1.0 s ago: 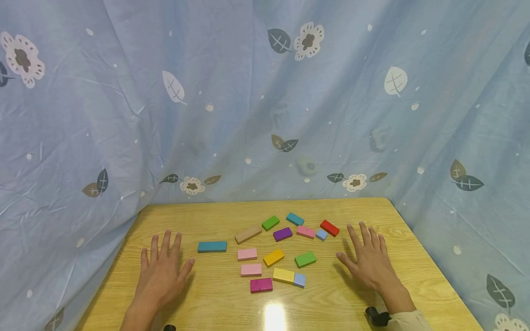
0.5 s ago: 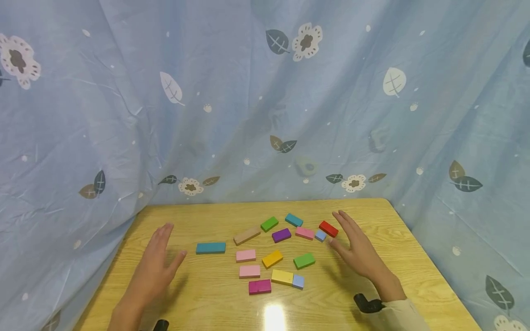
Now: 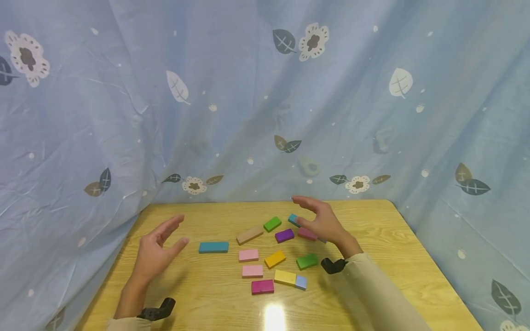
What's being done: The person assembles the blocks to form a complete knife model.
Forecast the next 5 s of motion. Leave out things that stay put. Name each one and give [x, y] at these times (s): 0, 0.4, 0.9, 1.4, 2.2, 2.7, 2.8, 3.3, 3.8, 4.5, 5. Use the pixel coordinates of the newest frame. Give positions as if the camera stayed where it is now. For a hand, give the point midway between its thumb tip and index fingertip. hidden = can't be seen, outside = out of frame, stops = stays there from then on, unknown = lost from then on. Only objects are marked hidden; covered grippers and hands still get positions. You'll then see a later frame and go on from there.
long tan block: [249, 234] [249, 234] [249, 234] [249, 234] [252, 242] [249, 244] [248, 244] [245, 245] stops
left hand: [185, 230] [192, 237] [201, 244] [202, 248] [208, 246] stops
right hand: [294, 211] [267, 217] [256, 226] [256, 229] [262, 240] [260, 243] [258, 244] [255, 246] [254, 247] [263, 237] [288, 232]

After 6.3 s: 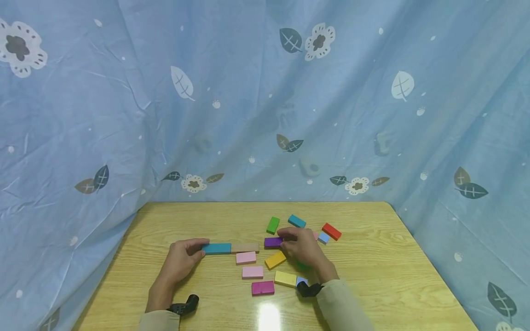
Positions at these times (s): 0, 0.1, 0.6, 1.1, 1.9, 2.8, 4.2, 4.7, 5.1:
orange block: [275, 259] [275, 259] [275, 259] [275, 259] [275, 259] [273, 263] [293, 244] [289, 245] [286, 244]
right hand: [281, 241] [280, 242] [278, 244] [276, 245] [274, 246] [279, 259] [299, 245] [296, 244] [293, 244]

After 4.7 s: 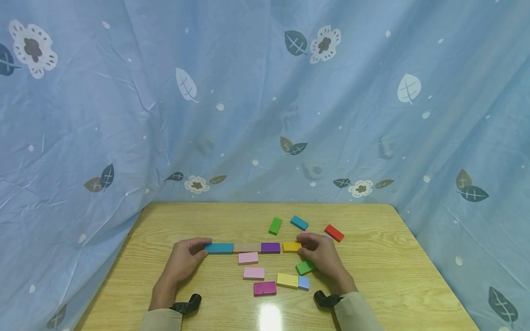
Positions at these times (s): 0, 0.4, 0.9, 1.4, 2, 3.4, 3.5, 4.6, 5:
right hand: [299, 246] [296, 246] [295, 247] [297, 246] [322, 239] [321, 238] [324, 239] [322, 246] [319, 247]

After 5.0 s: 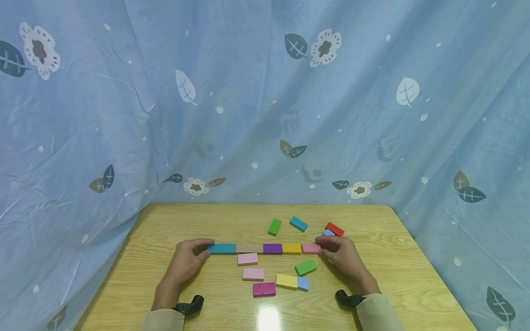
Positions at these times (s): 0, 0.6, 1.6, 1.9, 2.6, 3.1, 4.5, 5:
right hand: [318, 249] [316, 249] [315, 247] [300, 246] [256, 262] [254, 269] [253, 266] [257, 263]

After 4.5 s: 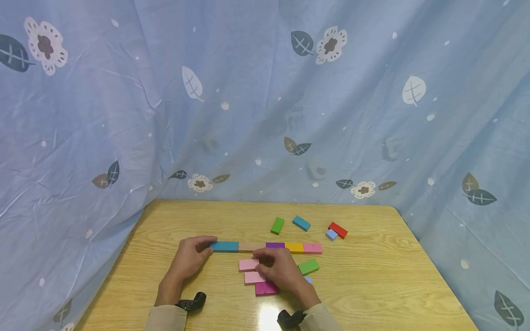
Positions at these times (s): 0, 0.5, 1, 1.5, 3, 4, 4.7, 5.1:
light pink block: [248, 265] [251, 264] [252, 266] [253, 266] [279, 259] stops
right hand: [255, 264] [260, 261] [259, 265] [257, 267] [282, 261] [282, 260] [262, 280] [259, 279]

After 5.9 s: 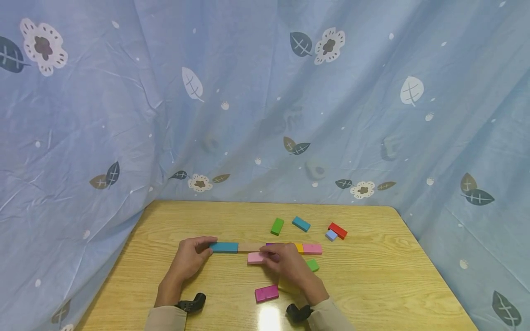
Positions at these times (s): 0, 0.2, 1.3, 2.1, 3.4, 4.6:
right hand: [261, 259] [262, 258] [261, 259] [265, 259] [320, 268] [316, 267]

